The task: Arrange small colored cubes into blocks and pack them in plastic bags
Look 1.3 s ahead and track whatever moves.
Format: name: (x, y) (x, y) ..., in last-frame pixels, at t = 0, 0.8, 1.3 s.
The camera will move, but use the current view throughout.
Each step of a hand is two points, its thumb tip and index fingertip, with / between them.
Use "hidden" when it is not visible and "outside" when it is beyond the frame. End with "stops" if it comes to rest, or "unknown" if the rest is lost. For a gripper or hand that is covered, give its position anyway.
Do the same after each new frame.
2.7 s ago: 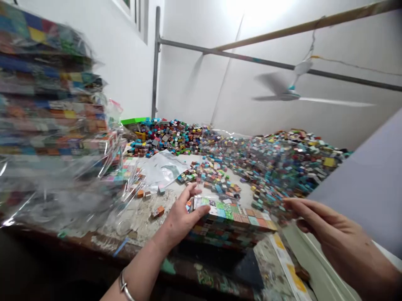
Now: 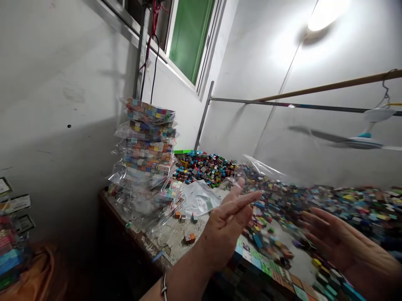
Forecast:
clear plastic bag: (273, 196) (249, 205) (244, 181)
left hand: (254, 209)/(262, 194) (266, 246)/(295, 236) (271, 262)/(298, 250)

